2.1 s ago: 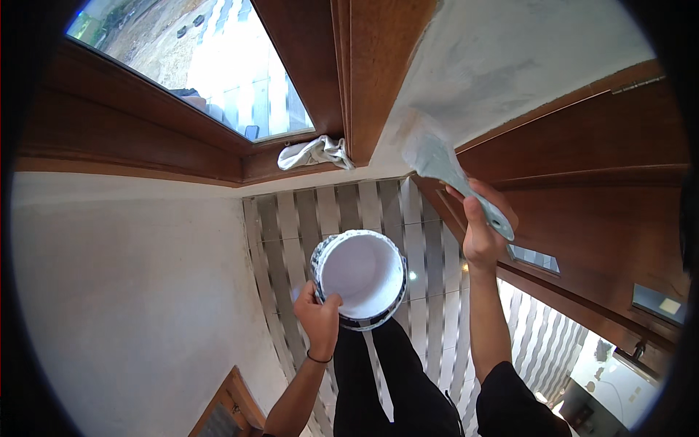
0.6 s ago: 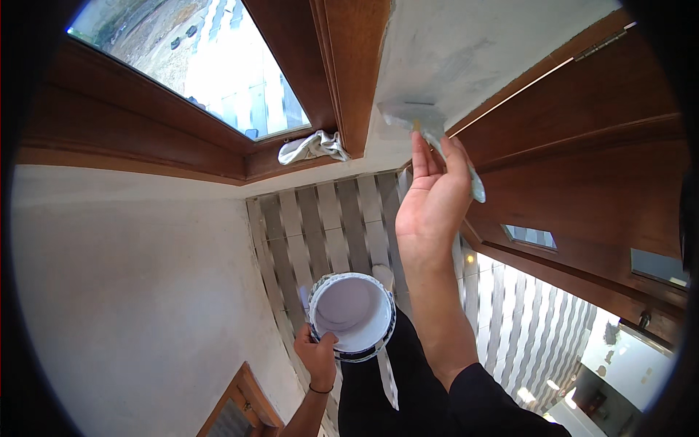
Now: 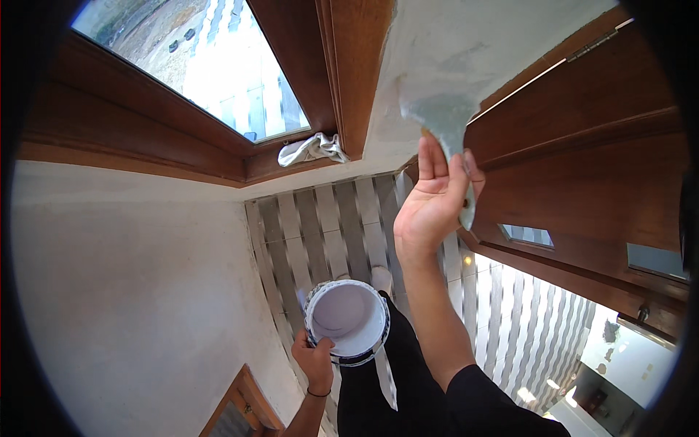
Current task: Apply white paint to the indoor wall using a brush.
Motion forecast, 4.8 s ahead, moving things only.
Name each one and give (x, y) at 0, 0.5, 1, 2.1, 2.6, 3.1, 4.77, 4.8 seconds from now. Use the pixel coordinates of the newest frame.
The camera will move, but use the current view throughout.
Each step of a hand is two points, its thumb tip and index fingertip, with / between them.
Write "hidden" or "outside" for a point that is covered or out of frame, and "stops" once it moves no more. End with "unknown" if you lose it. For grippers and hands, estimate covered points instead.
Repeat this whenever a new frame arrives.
wide pale blue paintbrush: (448, 133) (418, 168) (465, 138) (422, 158) (468, 146) (417, 171) (462, 158) (472, 156)
left hand: (328, 340)/(322, 341) (327, 340)/(322, 336) (331, 340)/(324, 341) (321, 344)/(317, 331) (335, 336)/(330, 327) (327, 340)/(321, 322) (314, 342)/(310, 325) (314, 342)/(309, 325)
right hand: (461, 159)/(467, 155) (425, 172)/(429, 174) (485, 160)/(486, 152) (432, 168)/(431, 166) (480, 172)/(472, 152) (426, 185)/(425, 181) (477, 182)/(475, 166) (487, 184)/(485, 166)

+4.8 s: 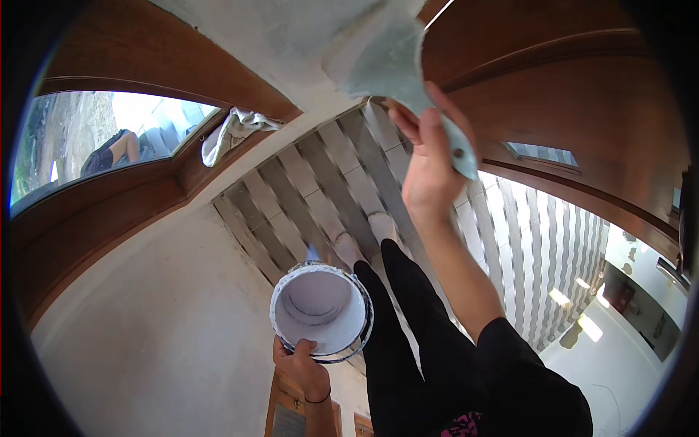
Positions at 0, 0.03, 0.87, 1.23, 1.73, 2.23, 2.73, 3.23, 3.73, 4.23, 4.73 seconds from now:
small white paint bucket: (320, 311) (320, 311) (320, 320) (313, 325) (313, 325) (310, 326) (311, 325) (314, 323) (311, 328) (317, 323) (315, 323)
wide pale blue paintbrush: (402, 83) (413, 77) (350, 104) (359, 96) (378, 72) (348, 120) (373, 81) (359, 112) (344, 109) (416, 62) (379, 101)
left hand: (307, 344)/(298, 327) (307, 344)/(297, 328) (308, 350)/(300, 337) (302, 356)/(292, 340) (301, 356)/(289, 337) (301, 355)/(290, 340) (301, 355)/(292, 340) (305, 355)/(293, 337) (303, 356)/(293, 345) (308, 355)/(295, 338) (305, 355)/(295, 338)
right hand: (434, 112)/(427, 89) (448, 115)/(439, 85) (362, 109)/(366, 108) (381, 107)/(383, 100) (399, 115)/(404, 93) (361, 116)/(366, 116) (407, 109)/(398, 93) (379, 121)/(379, 119) (358, 109)/(357, 110) (459, 94)/(432, 75) (387, 126)/(391, 118)

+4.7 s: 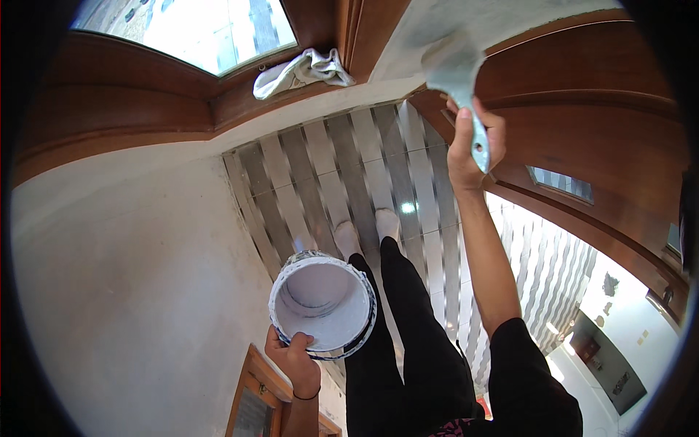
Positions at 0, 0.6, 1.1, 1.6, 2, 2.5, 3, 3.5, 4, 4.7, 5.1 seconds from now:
small white paint bucket: (322, 305) (325, 305) (330, 304) (329, 305) (332, 308) (337, 305) (337, 307) (338, 302) (342, 295) (328, 306) (342, 328)
wide pale blue paintbrush: (461, 87) (408, 100) (418, 95) (405, 91) (395, 97) (384, 107) (400, 113) (443, 75) (426, 89) (452, 54) outside
left hand: (304, 340)/(295, 318) (310, 335)/(301, 324) (315, 337)/(305, 318) (316, 338)/(306, 321) (322, 339)/(306, 321) (325, 335)/(313, 319) (326, 337)/(310, 318) (326, 333)/(313, 315) (327, 328)/(316, 309) (312, 339)/(301, 320) (308, 356)/(305, 346)
right hand: (463, 112)/(467, 107) (410, 118)/(415, 111) (416, 120)/(426, 118) (403, 111)/(410, 108) (395, 112)/(400, 110) (384, 118)/(386, 114) (407, 114)/(410, 115) (459, 86)/(461, 84) (438, 103)/(443, 103) (470, 67)/(470, 69) unknown

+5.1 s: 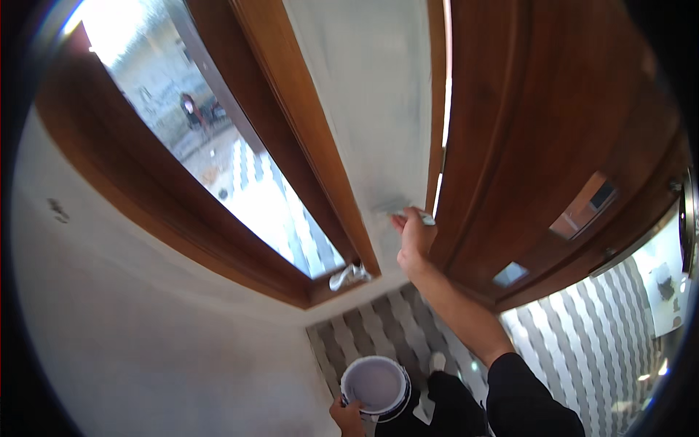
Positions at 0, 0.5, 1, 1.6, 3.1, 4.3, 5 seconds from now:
small white paint bucket: (375, 387) (374, 408) (369, 421) (344, 429) (311, 408) (302, 421) (313, 415)
wide pale blue paintbrush: (402, 212) (362, 26) hidden (410, 154) outside hidden (414, 87)
left hand: (355, 402)/(354, 400) (350, 424)/(353, 424) outside outside (292, 425)/(293, 429) (288, 436)/outside (293, 433)/(294, 436)
right hand: (407, 207)/(410, 206) (376, 4)/(376, 14) unknown

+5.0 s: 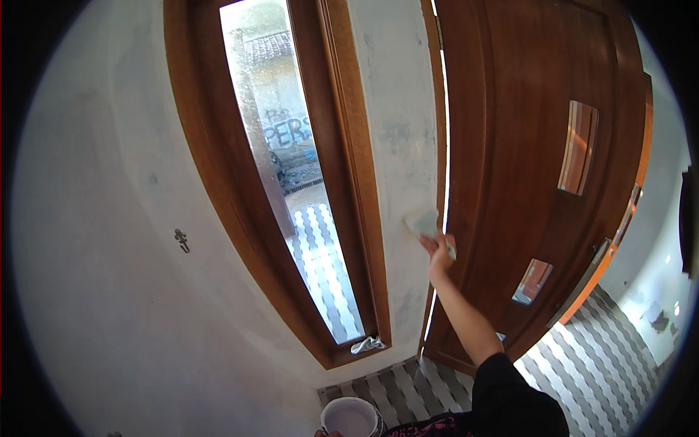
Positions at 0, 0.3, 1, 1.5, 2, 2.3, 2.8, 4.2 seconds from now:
small white paint bucket: (351, 418) (359, 415) (396, 409) (446, 401) (446, 420) (448, 428) (449, 435) outside
wide pale blue paintbrush: (429, 228) (429, 318) (434, 370) (442, 370) (446, 390) (444, 399) (451, 392) (401, 423)
left hand: (332, 433)/(332, 436) (342, 430)/(341, 431) (385, 423)/(379, 424) (438, 414)/(428, 418) (433, 433)/outside outside outside outside
right hand: (439, 234)/(441, 233) (434, 314)/(435, 315) (447, 369)/(444, 367) (458, 361)/(451, 362) (461, 379)/(454, 381) (460, 385)/(453, 387) (468, 376)/(460, 378) (406, 403)/(401, 407)

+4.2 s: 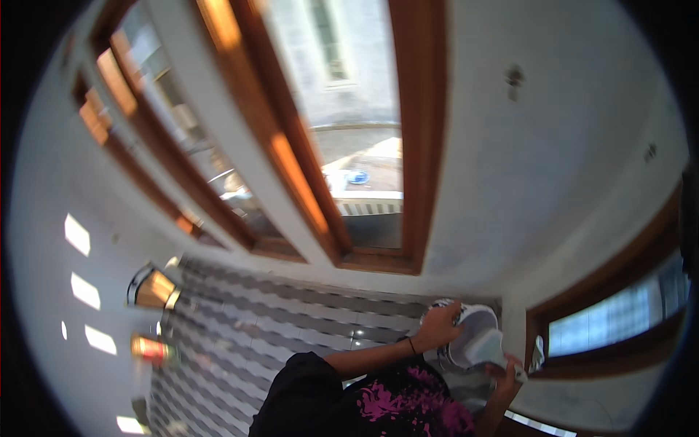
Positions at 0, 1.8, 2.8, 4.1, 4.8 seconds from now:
small white paint bucket: (470, 334) (509, 288) (519, 288) (519, 290) (514, 284)
wide pale blue paintbrush: (491, 352) (509, 296) (556, 300) (543, 300) (541, 287)
left hand: (461, 323)/(453, 314) (504, 277)/(496, 265) (508, 276)/(497, 264) (506, 278)/(496, 268) (500, 277)/(491, 270)
right hand: (514, 362)/(508, 356) (510, 293)/(509, 298) (549, 318)/(558, 313) (546, 309)/(548, 305) (548, 292)/(546, 289)

